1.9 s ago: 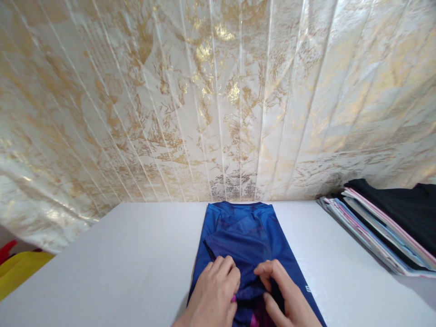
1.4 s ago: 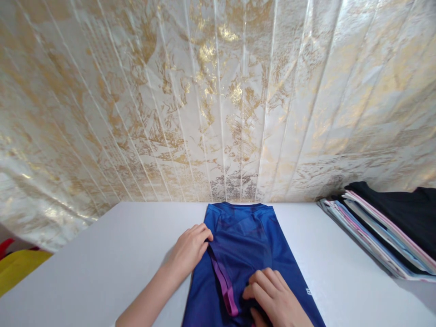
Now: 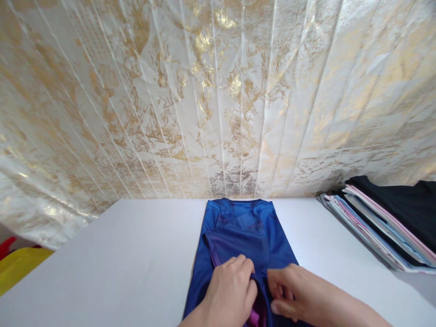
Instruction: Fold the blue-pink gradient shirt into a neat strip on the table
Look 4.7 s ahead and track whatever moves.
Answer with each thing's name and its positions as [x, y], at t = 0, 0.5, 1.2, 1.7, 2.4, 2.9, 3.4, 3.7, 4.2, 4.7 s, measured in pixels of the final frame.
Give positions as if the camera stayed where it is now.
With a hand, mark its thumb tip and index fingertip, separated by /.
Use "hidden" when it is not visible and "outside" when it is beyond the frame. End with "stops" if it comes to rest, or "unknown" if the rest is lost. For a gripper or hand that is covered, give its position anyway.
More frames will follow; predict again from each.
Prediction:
left hand: [248, 281]/[254, 281] [254, 294]/[253, 287] [263, 316]/[269, 312] unknown
right hand: [280, 305]/[280, 303] [273, 289]/[271, 290] [270, 256]/[267, 259] [254, 266]/[240, 244] [252, 232]/[245, 217] [240, 219]/[234, 210] [253, 210]/[247, 199] [278, 209]/[271, 201] [268, 199]/[268, 199] [270, 203]/[261, 203]

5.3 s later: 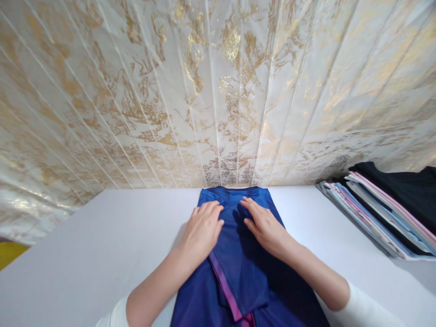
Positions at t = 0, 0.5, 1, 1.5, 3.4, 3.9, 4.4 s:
blue-pink gradient shirt: [243, 263] [241, 259] [243, 264] [242, 263] [247, 300] [251, 280] [246, 266]
left hand: [221, 225]/[224, 213] outside/[257, 284] [252, 284]/[249, 281] [259, 314]/[255, 277] unknown
right hand: [248, 219]/[239, 204] [286, 288]/[257, 268] [265, 278]/[253, 280] [274, 280]/[261, 294] unknown

